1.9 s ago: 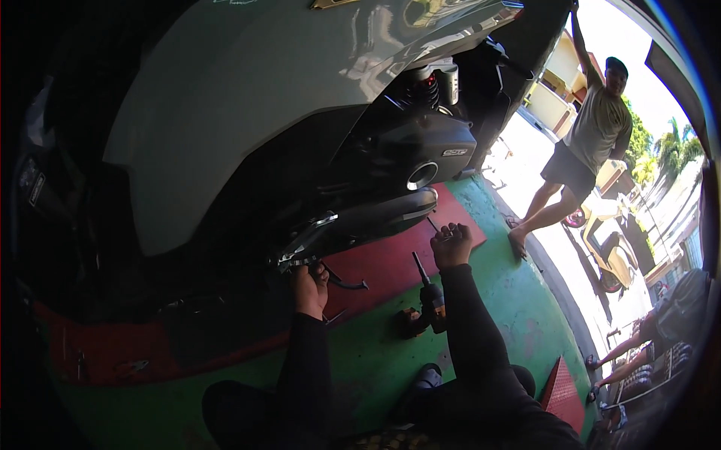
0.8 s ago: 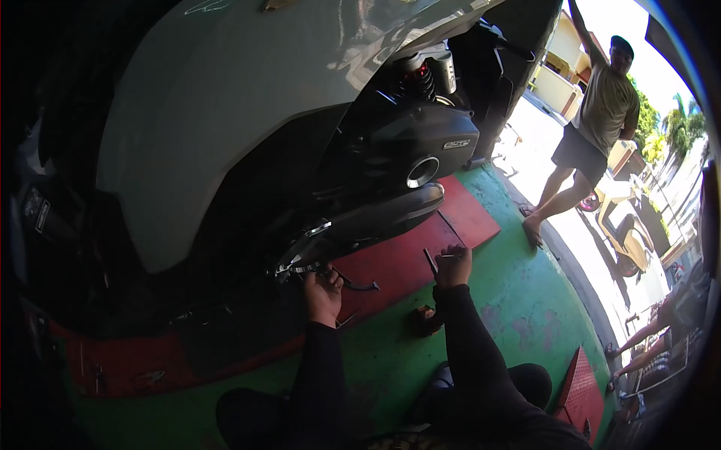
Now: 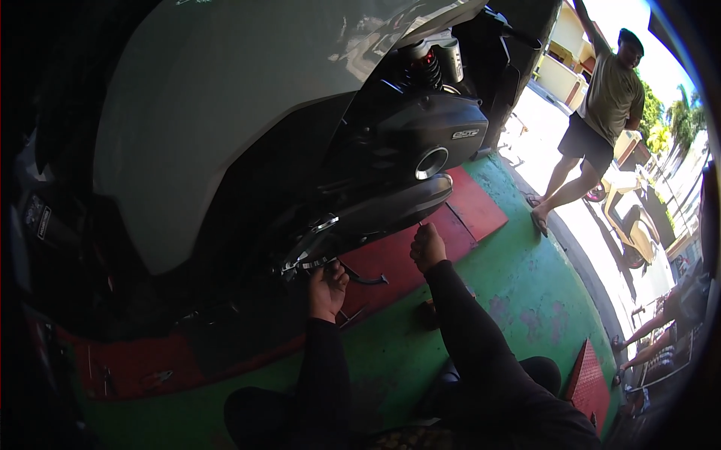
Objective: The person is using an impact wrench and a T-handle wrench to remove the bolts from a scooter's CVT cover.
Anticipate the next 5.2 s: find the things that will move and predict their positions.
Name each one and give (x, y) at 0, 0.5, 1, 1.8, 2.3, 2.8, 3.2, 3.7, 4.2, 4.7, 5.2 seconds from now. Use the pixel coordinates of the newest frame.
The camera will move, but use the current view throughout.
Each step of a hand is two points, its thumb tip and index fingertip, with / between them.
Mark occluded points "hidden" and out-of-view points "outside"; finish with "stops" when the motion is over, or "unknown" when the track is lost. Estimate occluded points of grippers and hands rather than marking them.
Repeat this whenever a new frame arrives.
bunch of silver cover bolts: (421, 228) (364, 256) (361, 282) (426, 324) (360, 332) (343, 347) (331, 346) (315, 344) (300, 341) stops
left hand: (324, 266)/(330, 260) (322, 264)/(329, 256) (321, 266)/(326, 259) (358, 278)/(367, 279) (363, 318)/(380, 330) (340, 329)/(346, 339) (296, 335)/(300, 331) (306, 326)/(305, 320) (291, 289)/(276, 274) (250, 247)/(276, 249) (256, 237)/(270, 241)
right hand: (423, 227)/(418, 233) (369, 241)/(362, 245) (365, 270)/(360, 276) (423, 334)/(421, 334) (360, 328)/(358, 330) (349, 325)/(353, 315) (452, 278)/(447, 261) (441, 251)/(442, 242) (448, 189)/(427, 188) (438, 171)/(424, 169) (439, 174)/(429, 171)

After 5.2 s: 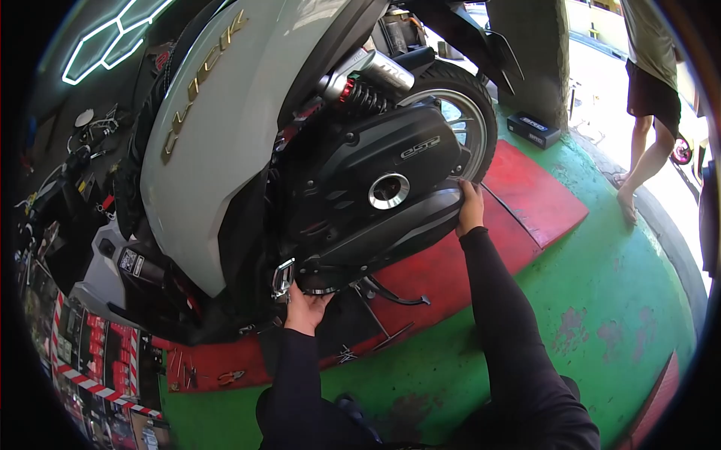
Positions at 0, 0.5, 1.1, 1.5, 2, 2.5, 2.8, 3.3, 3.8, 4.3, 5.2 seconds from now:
metal T-handle wrench: (375, 316) (375, 316) (375, 316) (375, 316) (375, 316) (375, 316) (375, 316) (375, 316) (375, 316) (379, 320) (354, 351)
left hand: (286, 270)/(309, 271) (282, 272)/(304, 272) (280, 268)/(304, 270) (283, 270)/(304, 271) (273, 266)/(305, 265) (279, 254)/(303, 256) (282, 257)/(301, 256) (332, 315)/(339, 316) (389, 319)/(382, 318) (395, 323)/(397, 317) (355, 341)/(366, 340)
right hand: (463, 182)/(458, 181) (463, 184)/(457, 182) (465, 185)/(456, 181) (469, 187)/(462, 184) (472, 186)/(463, 182) (472, 185)/(462, 183) (473, 185)/(461, 182) (481, 180)/(487, 177) (514, 275)/(518, 254) (476, 323)/(471, 296) (396, 298)/(413, 301)

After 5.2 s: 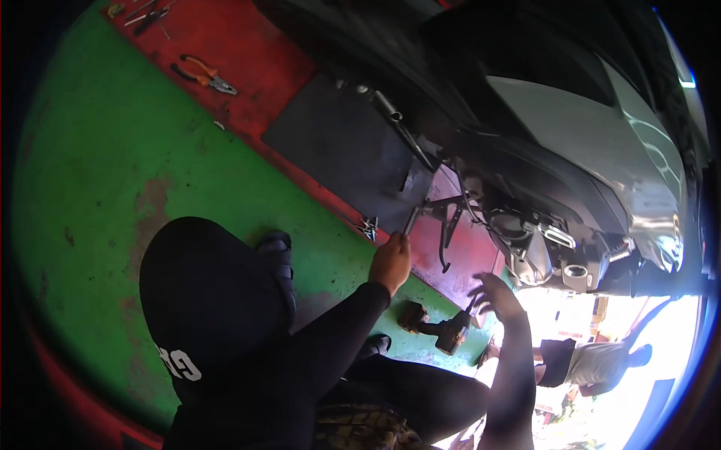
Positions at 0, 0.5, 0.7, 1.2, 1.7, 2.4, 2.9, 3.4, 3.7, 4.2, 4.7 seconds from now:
metal T-handle wrench: (399, 247) (438, 245) (443, 246) (447, 250) (433, 243) (421, 232) (422, 236) (437, 209) hidden hidden hidden
left hand: (408, 241)/(407, 247) (443, 235)/(446, 242) (449, 235)/(453, 240) (454, 240)/(458, 246) (444, 221)/(447, 230) (440, 213)/(437, 224) (423, 246)/(409, 254) (469, 241)/(456, 227) (503, 237)/(503, 211) (511, 228)/(513, 203) (506, 218)/(503, 191)
right hand: (486, 275)/(475, 280) (506, 315)/(497, 319) (501, 314)/(494, 317) (497, 314)/(489, 320) (507, 314)/(500, 317) (435, 267)/(418, 266) (394, 256)/(394, 250) (386, 254)/(383, 244) (355, 240)/(357, 234) (386, 245)/(367, 240) (380, 253)/(375, 261)

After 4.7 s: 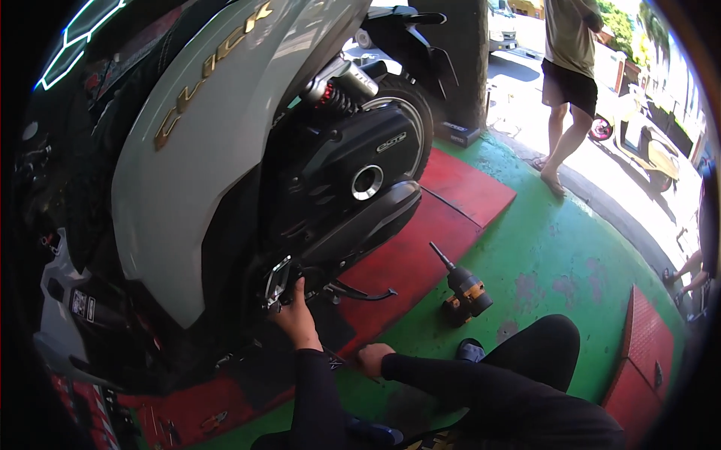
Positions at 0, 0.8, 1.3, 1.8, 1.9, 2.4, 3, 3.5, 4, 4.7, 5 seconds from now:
long black CVT cover: (359, 234) (361, 231) (355, 234) (360, 235) (357, 238) (362, 258) (358, 247) (357, 243) (365, 256) (393, 295) (385, 333)
left hand: (305, 280)/(284, 275) (261, 280)/(274, 275) (262, 279)/(274, 277) (263, 283)/(280, 283) (263, 288)/(280, 287) (282, 310)/(288, 300) (298, 309)/(279, 295) (306, 314)/(278, 300) (338, 327)/(285, 307) (379, 368)/(303, 332) (361, 401)/(288, 375)
right hand: (355, 358)/(367, 358) (410, 181)/(402, 180) (411, 179)/(404, 178) (417, 184)/(410, 182) (419, 187)/(411, 186) (433, 200)/(421, 198) (433, 193)/(419, 192) (429, 191)/(413, 190) (447, 195)/(427, 192) (487, 226)/(461, 225) (472, 241)/(458, 239)

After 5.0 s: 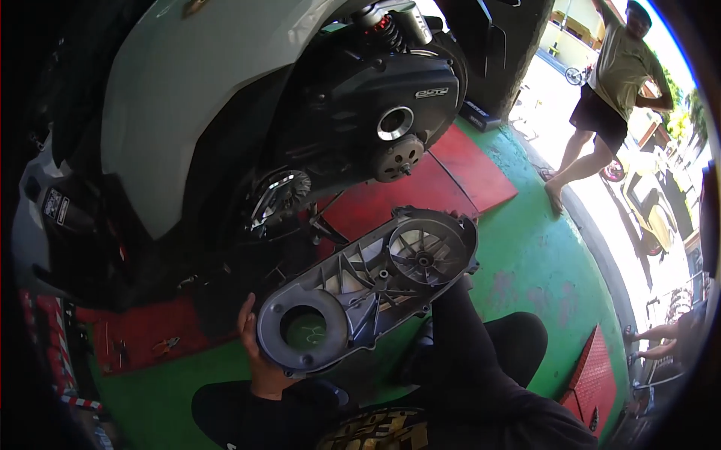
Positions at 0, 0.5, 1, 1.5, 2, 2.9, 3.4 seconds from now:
long black CVT cover: (367, 289) (270, 328) (232, 337) (235, 313) (232, 296) (243, 297) (243, 297)
left hand: (324, 356)/(256, 313) (253, 388)/(185, 347) (191, 369)/(173, 346) (182, 326)/(195, 334) (185, 312)/(190, 318) (196, 330)/(191, 326) (232, 349)/(227, 333)
right hand: (468, 221)/(456, 215) (407, 236)/(390, 237) (344, 280)/(326, 274) (282, 283)/(297, 290) (271, 263)/(285, 281) (370, 339)/(377, 339) (366, 323)/(365, 320)

